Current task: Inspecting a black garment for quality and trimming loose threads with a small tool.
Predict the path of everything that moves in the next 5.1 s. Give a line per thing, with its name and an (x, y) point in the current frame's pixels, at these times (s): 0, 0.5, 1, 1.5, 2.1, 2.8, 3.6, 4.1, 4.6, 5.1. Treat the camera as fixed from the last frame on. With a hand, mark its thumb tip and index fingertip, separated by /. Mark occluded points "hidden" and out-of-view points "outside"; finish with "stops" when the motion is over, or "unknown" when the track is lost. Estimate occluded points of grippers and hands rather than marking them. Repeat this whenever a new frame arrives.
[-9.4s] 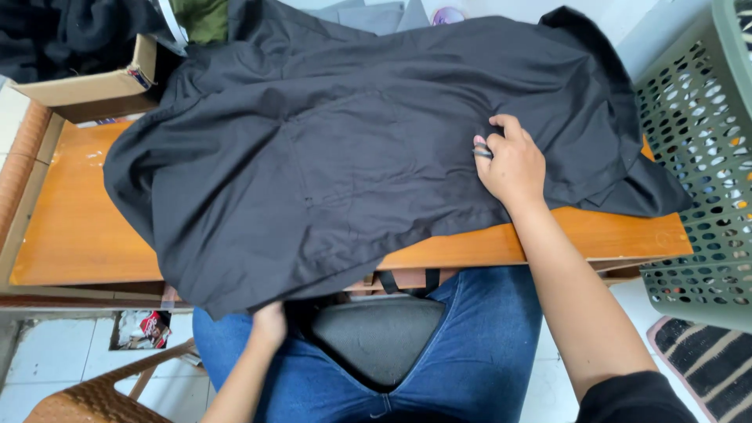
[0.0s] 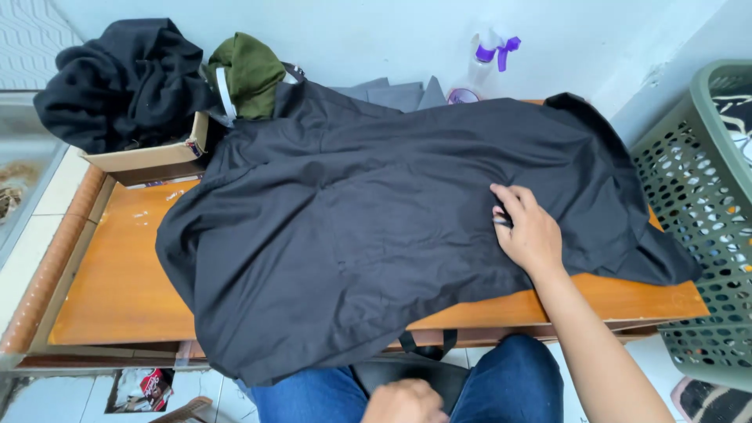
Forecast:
black garment: (405, 217) (417, 239) (424, 229) (424, 229) (424, 229) (424, 229) (424, 229) (422, 231) (416, 231) (415, 231)
small black thread snips: (503, 219) (522, 271) (514, 318) (509, 331) (515, 319) (484, 245) (488, 244) (456, 249) (449, 252) (448, 253)
left hand: (445, 401)/(425, 398) (357, 355)/(377, 328) (445, 261)/(456, 247) (443, 270)/(441, 278) (430, 256)/(437, 266) (425, 248)/(429, 253) (433, 249)/(436, 256) (424, 255)/(429, 257) (422, 248)/(426, 254) (418, 248)/(425, 254)
right hand: (500, 216)/(495, 192) (513, 258)/(510, 232) (490, 304)/(499, 292) (484, 319)/(486, 315) (507, 319)/(493, 303) (469, 235)/(476, 244) (479, 237)/(478, 231) (458, 251)/(459, 253) (455, 249)/(453, 255) (452, 250)/(451, 256)

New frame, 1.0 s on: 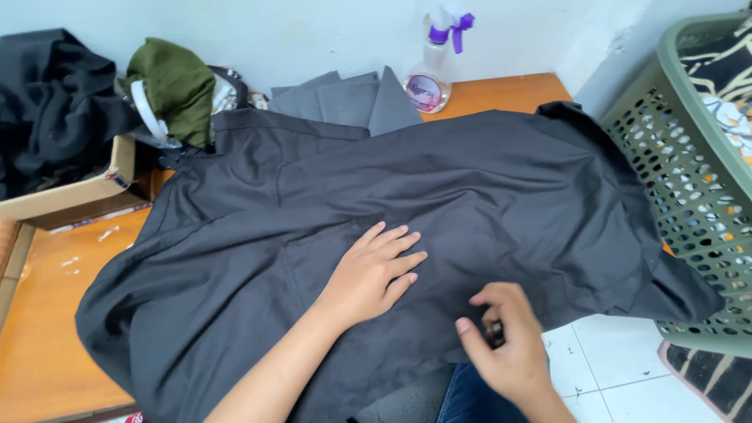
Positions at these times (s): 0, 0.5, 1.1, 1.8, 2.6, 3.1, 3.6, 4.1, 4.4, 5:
small black thread snips: (495, 333) (491, 344) (496, 333) (457, 250) (460, 251) (427, 260) (419, 264) (419, 265) (430, 259) (441, 256)
left hand: (415, 277)/(426, 258) (415, 284)/(414, 292) (397, 275)/(406, 284) (391, 265)/(396, 270) (402, 262)/(406, 269) (394, 268)/(399, 272) (390, 261)/(395, 268) (387, 261)/(395, 269) (387, 260)/(395, 270) (405, 260)/(408, 268)
right hand: (468, 318)/(476, 305) (464, 333)/(466, 329) (487, 334)/(472, 315) (439, 241)/(448, 250) (450, 245)/(448, 237) (429, 261)/(430, 264) (425, 260)/(424, 267) (422, 262)/(422, 268) (428, 257)/(429, 262) (434, 252)/(436, 250)

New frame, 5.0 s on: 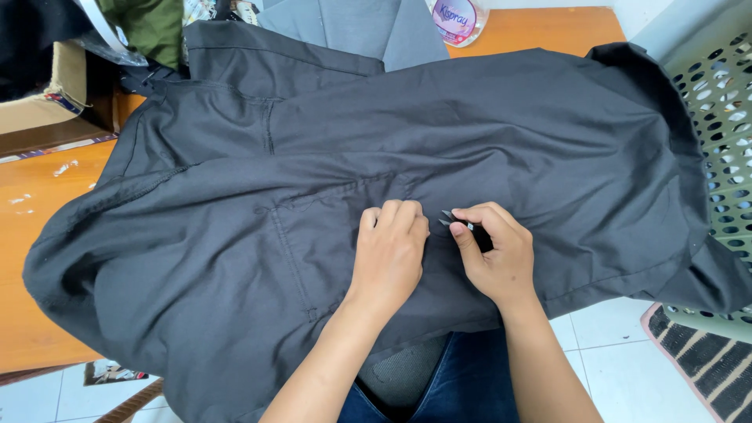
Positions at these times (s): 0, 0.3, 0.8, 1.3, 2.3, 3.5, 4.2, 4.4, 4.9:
small black thread snips: (462, 224) (464, 224) (461, 224) (435, 233) (431, 235) (442, 254) (447, 253) (459, 248) (468, 256)
left hand: (417, 225)/(420, 234) (409, 215)/(407, 233) (416, 230)/(421, 239) (407, 216)/(407, 214) (409, 220)/(413, 203) (424, 230)/(415, 211) (427, 229)/(417, 212) (437, 257)/(430, 212) (417, 233)/(418, 214)
right hand: (455, 219)/(456, 217) (456, 218)/(457, 217) (452, 220)/(454, 218) (442, 233)/(441, 235) (438, 234)/(439, 235) (446, 252)/(449, 253) (451, 250)/(453, 251) (457, 245)/(456, 240) (452, 255)/(455, 243)

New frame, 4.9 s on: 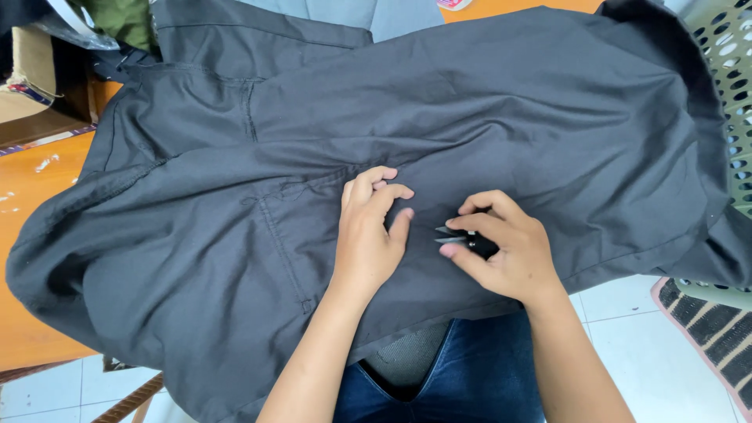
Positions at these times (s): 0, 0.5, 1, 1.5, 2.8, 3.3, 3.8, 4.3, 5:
small black thread snips: (465, 239) (437, 238) (436, 238) (436, 239) (435, 240) (434, 239) (437, 235) (472, 215) (477, 211)
left hand: (411, 216)/(411, 196) (404, 207)/(411, 201) (402, 207)/(411, 203) (402, 207)/(410, 203) (402, 208)/(409, 203) (402, 208)/(409, 202) (401, 208)/(408, 202) (380, 196)/(393, 188) outside/(492, 407)
right hand: (448, 239)/(451, 225) (441, 238)/(445, 239) (438, 240)/(443, 241) (437, 240)/(441, 242) (438, 240)/(441, 239) (437, 240)/(442, 241) (441, 234)/(444, 235) (457, 213)/(464, 202) (470, 210)/(472, 196)

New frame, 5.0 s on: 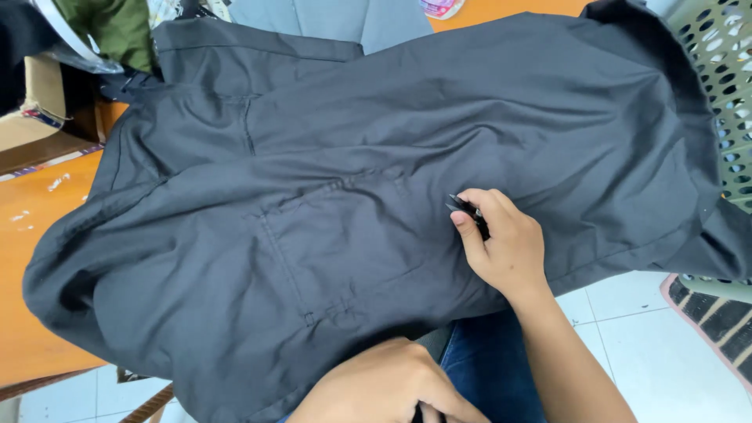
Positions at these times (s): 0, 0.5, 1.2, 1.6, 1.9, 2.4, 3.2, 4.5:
small black thread snips: (468, 211) (485, 210) (494, 203) (492, 208) (490, 209) (489, 210) (484, 220) (396, 290)
left hand: (475, 420)/(481, 401) (350, 226)/(335, 168) (369, 315)/(364, 268) (387, 294)/(377, 268) (465, 346)/(402, 313) (376, 263)/(359, 217) (364, 313)/(368, 320) (375, 306)/(381, 319)
right hand: (460, 211)/(463, 197) (473, 207)/(478, 195) (484, 201)/(479, 192) (482, 203)/(476, 197) (479, 204)/(474, 196) (479, 205)/(475, 198) (465, 216)/(472, 201) (399, 291)/(397, 287)

